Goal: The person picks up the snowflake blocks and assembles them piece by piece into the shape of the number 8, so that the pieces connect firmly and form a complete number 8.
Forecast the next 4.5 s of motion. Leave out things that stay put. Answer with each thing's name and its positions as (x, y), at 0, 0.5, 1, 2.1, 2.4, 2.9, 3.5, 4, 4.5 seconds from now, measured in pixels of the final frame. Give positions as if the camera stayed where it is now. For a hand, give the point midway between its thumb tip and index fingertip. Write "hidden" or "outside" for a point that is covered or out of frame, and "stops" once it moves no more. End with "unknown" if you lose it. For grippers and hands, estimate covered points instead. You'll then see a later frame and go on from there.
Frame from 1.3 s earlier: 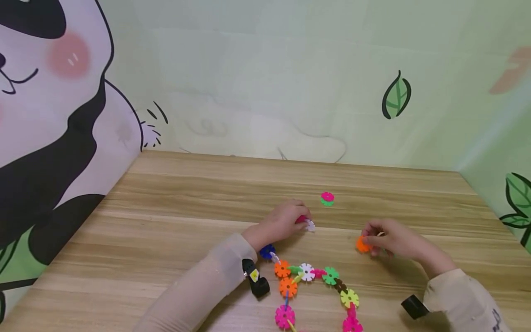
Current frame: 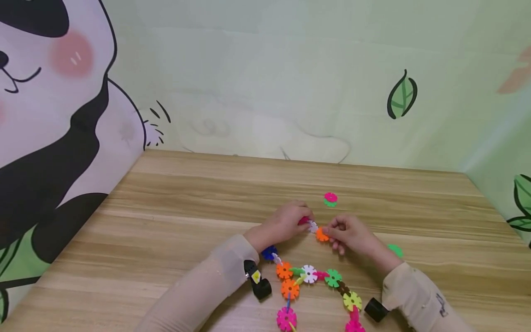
pink snowflake block: (331, 197) (331, 197) (331, 197) (328, 196) (331, 196) (333, 195) (337, 212) (329, 238) (326, 242)
left hand: (306, 219) (306, 220) (304, 220) (313, 230) stops
right hand: (317, 228) (315, 226) (314, 223) (323, 195) (323, 194) (329, 193) (331, 209) (324, 233) (321, 238)

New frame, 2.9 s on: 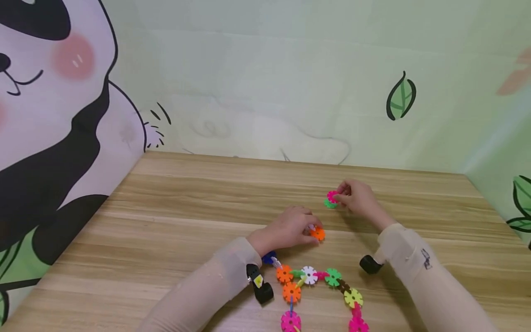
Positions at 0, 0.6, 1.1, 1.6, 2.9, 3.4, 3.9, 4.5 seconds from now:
pink snowflake block: (333, 196) (337, 213) (329, 239) (326, 242) (317, 235) stops
right hand: (328, 194) (330, 210) (324, 234) (321, 239) (313, 233) (328, 203) (323, 198) (328, 199)

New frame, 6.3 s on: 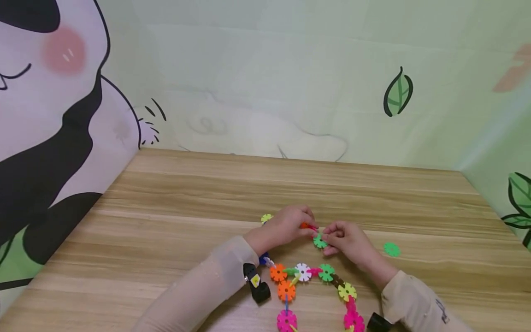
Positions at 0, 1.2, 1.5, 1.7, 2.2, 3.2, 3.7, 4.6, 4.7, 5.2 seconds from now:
green snowflake block: (320, 241) (319, 230) stops
left hand: (310, 227) (304, 219) stops

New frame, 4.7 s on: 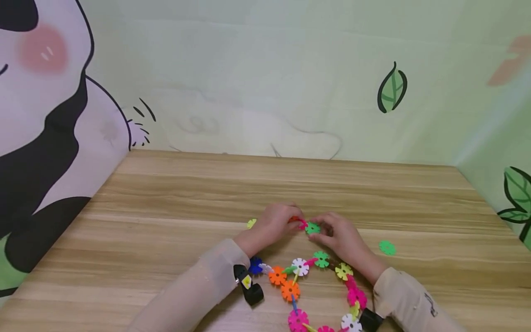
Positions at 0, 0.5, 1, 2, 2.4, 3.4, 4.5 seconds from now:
green snowflake block: (387, 247) (387, 247) (387, 247) (387, 247) (386, 246) (384, 244) (316, 234)
right hand: (303, 225) (303, 226) (301, 225) (300, 225) (326, 219) (371, 235) (311, 228)

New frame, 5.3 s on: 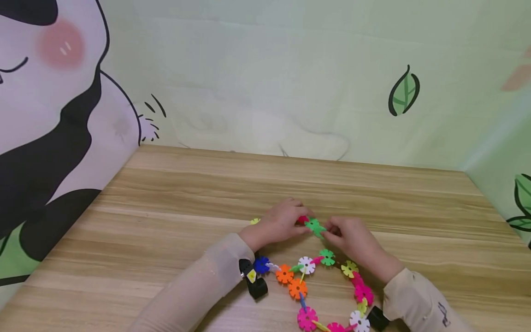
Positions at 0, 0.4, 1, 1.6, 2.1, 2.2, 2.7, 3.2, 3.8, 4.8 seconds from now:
multicolored snowflake block assembly: (306, 265) (306, 267) (305, 268) (308, 263) (307, 261) (307, 260) (309, 260) (315, 250) (328, 239) (329, 232)
green snowflake block: (313, 225) (313, 224) (312, 224) (309, 220) (307, 219) (308, 219) (307, 219) (306, 220) (300, 221) (306, 226)
green snowflake block: (320, 231) (319, 231) (318, 230) (315, 230) (313, 227) (313, 227) (313, 228) (312, 229) (309, 227) (316, 232)
left hand: (306, 219) (307, 219) (306, 219) (304, 216) (301, 213) (301, 214) (301, 214) (299, 217) (292, 219) (306, 225)
right hand: (315, 230) (313, 232) (310, 231) (316, 230) (303, 251) (301, 254) (299, 260) (309, 247) (322, 231) (320, 228)

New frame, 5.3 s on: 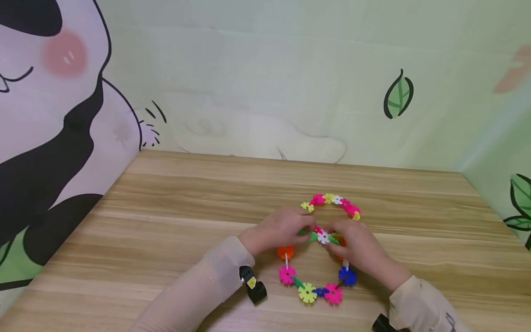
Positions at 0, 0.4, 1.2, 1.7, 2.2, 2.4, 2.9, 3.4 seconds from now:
multicolored snowflake block assembly: (323, 237) (322, 235) (319, 236) (317, 237) (315, 237) (313, 236) (309, 234) (307, 233)
right hand: (316, 231) (314, 232) (312, 233) (311, 233) (308, 233) (305, 232) (302, 229) (299, 227)

